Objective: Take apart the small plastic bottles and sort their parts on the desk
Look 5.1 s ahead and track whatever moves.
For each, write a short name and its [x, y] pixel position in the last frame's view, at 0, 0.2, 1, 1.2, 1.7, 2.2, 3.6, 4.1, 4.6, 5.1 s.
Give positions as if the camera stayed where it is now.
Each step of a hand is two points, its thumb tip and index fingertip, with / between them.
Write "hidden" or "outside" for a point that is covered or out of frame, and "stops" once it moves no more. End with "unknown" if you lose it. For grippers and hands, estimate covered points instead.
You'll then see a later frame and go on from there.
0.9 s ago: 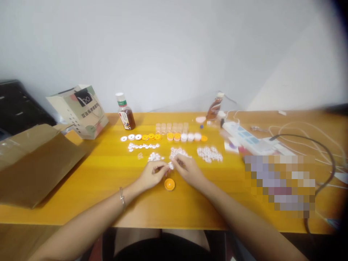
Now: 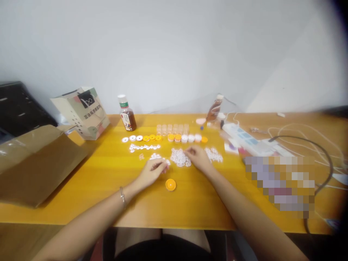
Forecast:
orange plastic cap: [171, 185] [171, 185] [171, 185] [171, 184] [171, 184] [172, 182] hidden hidden [203, 138] [203, 138]
left hand: [167, 163]/[168, 170] [167, 163]/[167, 171] [171, 173]/[173, 171] [171, 188]/[175, 175] [170, 192]/[173, 182] [172, 191]/[172, 181] [171, 188]/[174, 179] [171, 188]/[174, 179] [169, 183]/[172, 177] [171, 180]/[171, 181]
right hand: [185, 151]/[187, 154] [184, 152]/[186, 154] [209, 141]/[209, 143] [218, 146]/[221, 147] [213, 150]/[216, 152] [183, 172]/[187, 169] unknown

